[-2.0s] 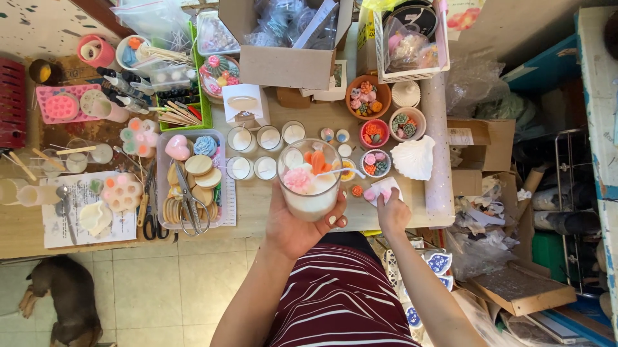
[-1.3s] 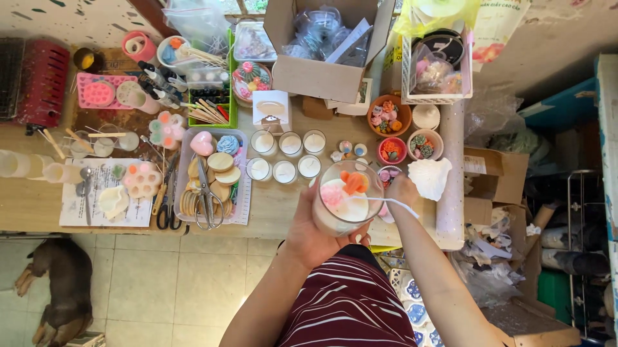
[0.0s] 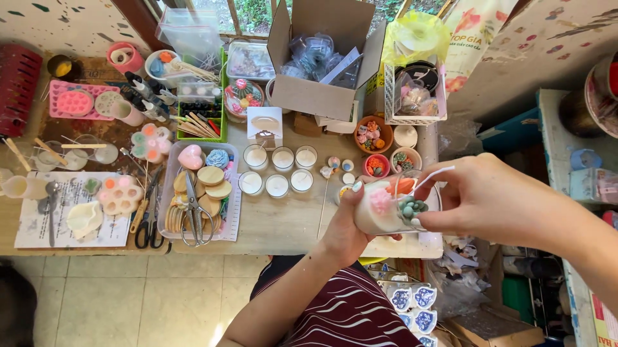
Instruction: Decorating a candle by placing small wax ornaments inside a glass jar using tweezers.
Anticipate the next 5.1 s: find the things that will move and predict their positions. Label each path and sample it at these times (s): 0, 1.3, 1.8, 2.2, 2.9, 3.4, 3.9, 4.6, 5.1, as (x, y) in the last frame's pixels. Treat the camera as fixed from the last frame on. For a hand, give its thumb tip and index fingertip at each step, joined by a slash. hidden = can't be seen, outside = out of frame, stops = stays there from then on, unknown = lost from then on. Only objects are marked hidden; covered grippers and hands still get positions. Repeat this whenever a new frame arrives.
open glass candle with wax flowers and long wick: (394, 205) (390, 203) (398, 216) (398, 218) (397, 205) (394, 204) (399, 206) (394, 204) (401, 208)
green wax succulent ornament: (412, 208) (397, 210) (402, 227) (405, 231) (422, 213) (401, 216) (408, 215) (402, 211) (409, 215)
left hand: (356, 184)/(395, 181) (360, 177)/(400, 186) (376, 182)/(412, 207) (383, 185)/(415, 213) (356, 183)/(388, 182) (356, 186)/(385, 181) (361, 184)/(389, 183) (360, 178)/(405, 192) (365, 180)/(409, 195)
right hand: (415, 222)/(417, 200) (412, 216)/(412, 202) (426, 232)/(396, 214) (426, 238)/(392, 218) (437, 233)/(427, 198) (421, 227)/(418, 213) (429, 219)/(428, 206) (410, 198)/(397, 182) (423, 195)/(393, 187)

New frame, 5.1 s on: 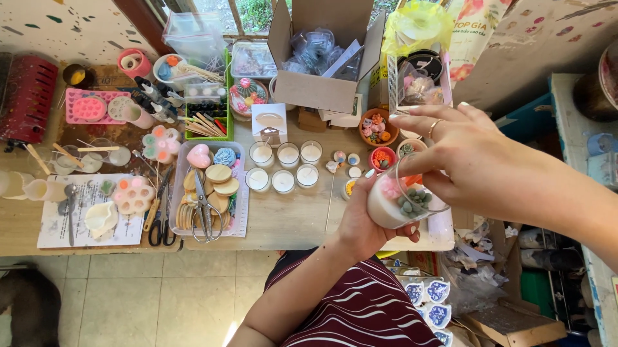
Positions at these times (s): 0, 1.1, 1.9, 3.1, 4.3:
open glass candle with wax flowers and long wick: (406, 196) (400, 175) (387, 197) (387, 206) (323, 214)
green wax succulent ornament: (414, 202) (408, 179) (392, 203) hidden (326, 218)
left hand: (369, 170)/(414, 182) (353, 160)/(403, 159) (341, 174)/(385, 159) (340, 185)/(381, 169) (253, 249)/(260, 253)
right hand: (426, 180)/(396, 174) (439, 130)/(432, 138) (423, 247)/(403, 204) (379, 267)/(377, 208) (321, 225)/(329, 191)

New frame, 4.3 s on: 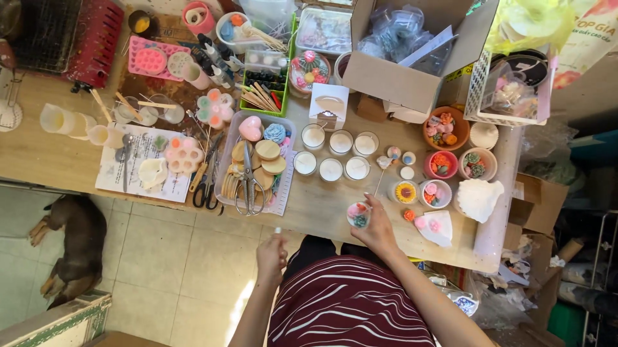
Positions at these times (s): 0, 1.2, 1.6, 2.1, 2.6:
open glass candle with wax flowers and long wick: (358, 216) (348, 206) (348, 206) (348, 206) hidden
green wax succulent ornament: (360, 221) (350, 210) (350, 210) (350, 210) hidden
left hand: (279, 234)/(285, 239) (406, 236)/(404, 209) (379, 223)/(416, 221) (251, 209)/(257, 200) (213, 179)/(211, 168)
right hand: (353, 226)/(370, 192) (460, 247)/(429, 226) (378, 287)/(372, 250) (408, 208)/(414, 210) (315, 196)/(315, 189)

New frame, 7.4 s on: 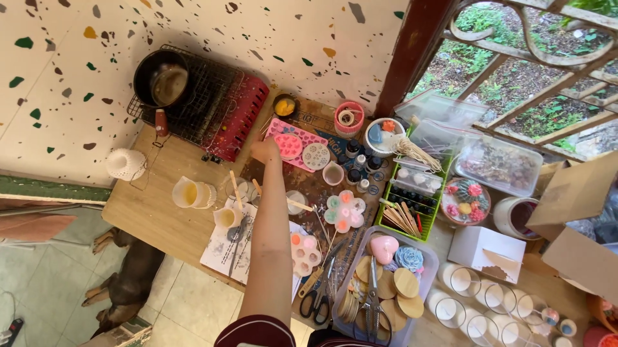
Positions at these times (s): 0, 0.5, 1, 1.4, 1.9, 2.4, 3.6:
open glass candle with wax flowers and long wick: hidden outside outside outside outside outside (492, 343)
left hand: (271, 135)/(262, 129) (289, 194)/(285, 186) (294, 244)/(252, 220) (292, 250)/(307, 247) (349, 293)/(361, 267) outside/(374, 314) outside/(354, 325)

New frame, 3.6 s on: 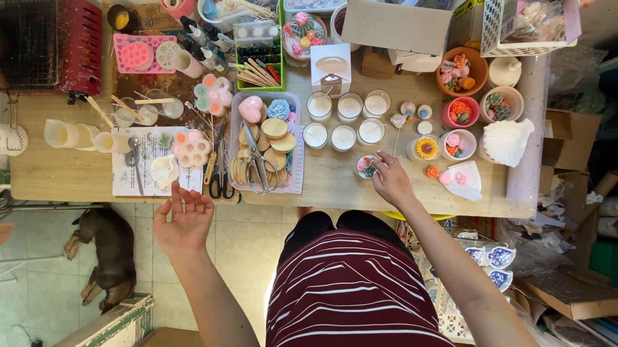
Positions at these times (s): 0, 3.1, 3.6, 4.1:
right hand: (377, 174)/(372, 163) outside outside outside

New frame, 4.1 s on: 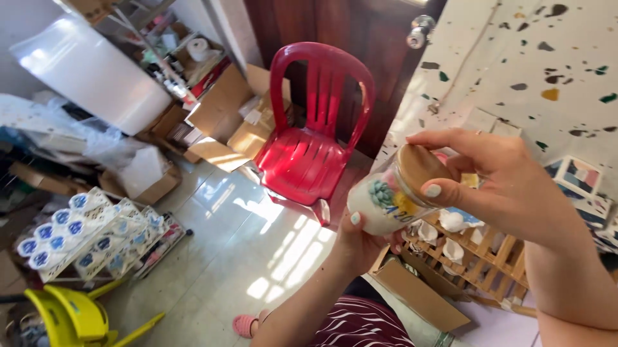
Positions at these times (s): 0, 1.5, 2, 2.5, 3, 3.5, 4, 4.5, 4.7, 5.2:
decorated candle jar with wooden lid: (398, 191) (509, 217) hidden hidden hidden hidden hidden hidden hidden hidden
left hand: (357, 215)/(395, 195) outside outside outside outside outside outside outside unknown
right hand: (426, 189)/(418, 144) (491, 225)/(519, 212) unknown

